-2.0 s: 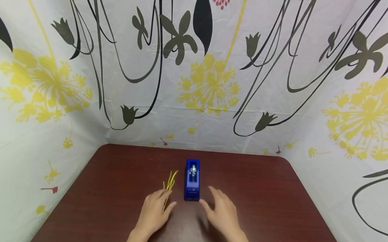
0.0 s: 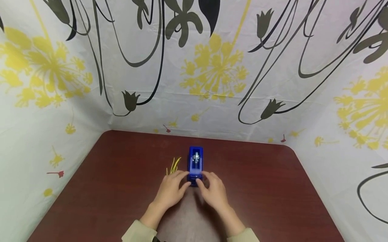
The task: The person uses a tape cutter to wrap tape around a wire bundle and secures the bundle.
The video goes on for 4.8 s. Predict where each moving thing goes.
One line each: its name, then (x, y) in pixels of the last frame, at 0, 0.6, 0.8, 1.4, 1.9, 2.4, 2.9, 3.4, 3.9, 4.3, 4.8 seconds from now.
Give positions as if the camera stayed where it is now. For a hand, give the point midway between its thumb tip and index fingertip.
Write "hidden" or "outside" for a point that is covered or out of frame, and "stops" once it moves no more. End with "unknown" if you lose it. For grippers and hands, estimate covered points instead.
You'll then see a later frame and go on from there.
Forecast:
right hand: (202, 176) (203, 173) (203, 173) (201, 172) (198, 172) (202, 167) (199, 169) (198, 172) (199, 173) (200, 174) (198, 177)

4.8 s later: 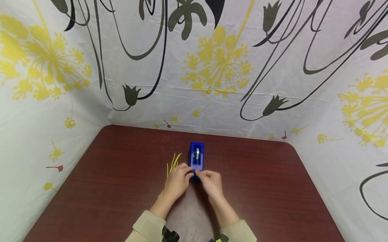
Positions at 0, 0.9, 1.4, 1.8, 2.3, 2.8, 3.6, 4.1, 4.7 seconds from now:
right hand: (200, 173) (199, 177) (200, 178) (199, 179) (199, 180) (199, 180) (199, 184) stops

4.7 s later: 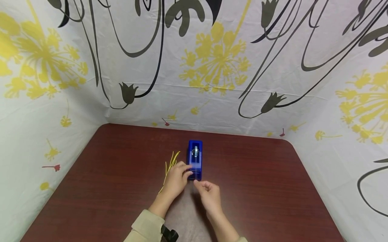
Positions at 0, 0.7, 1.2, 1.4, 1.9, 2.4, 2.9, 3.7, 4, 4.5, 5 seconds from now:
right hand: (198, 183) (198, 186) (197, 188) (197, 189) (198, 189) (198, 189) (197, 190) (198, 191) (198, 193) (197, 195) (197, 197)

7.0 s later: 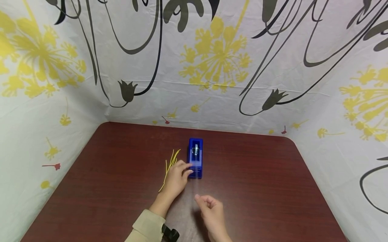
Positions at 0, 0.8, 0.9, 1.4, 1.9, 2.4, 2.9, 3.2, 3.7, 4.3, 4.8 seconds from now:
right hand: (199, 199) (200, 201) (200, 201) (200, 203) (200, 204) (199, 208) (199, 208) (199, 210) (200, 211) (198, 213) (199, 215)

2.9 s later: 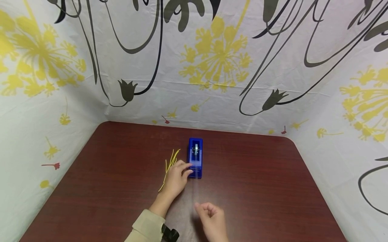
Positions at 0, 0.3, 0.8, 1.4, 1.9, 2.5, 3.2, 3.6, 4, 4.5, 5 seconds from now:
left hand: (196, 167) (196, 168) (196, 167) (196, 167) (196, 167) (191, 163) (179, 165) (173, 170) (170, 176) (168, 176) (165, 176)
right hand: (199, 208) (199, 209) (200, 211) (199, 213) stops

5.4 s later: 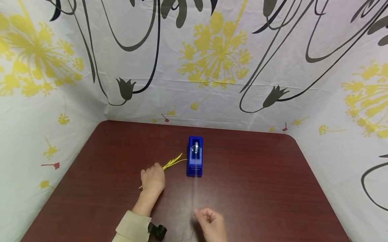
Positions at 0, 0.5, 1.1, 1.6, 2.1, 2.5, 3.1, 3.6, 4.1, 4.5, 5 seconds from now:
yellow wire bundle: (161, 169) (160, 168) (161, 168) (158, 168) (158, 170) (157, 173) (155, 177) (154, 177) (155, 178) (159, 180) (163, 184)
left hand: (162, 172) (165, 170) (164, 173) (162, 173) (162, 171) (161, 174) (158, 178) (158, 181) (160, 180) (164, 182) (168, 185)
right hand: (199, 215) (198, 216) (198, 215) (198, 215) (199, 213) (199, 212) (199, 211) (199, 209) (200, 207) stops

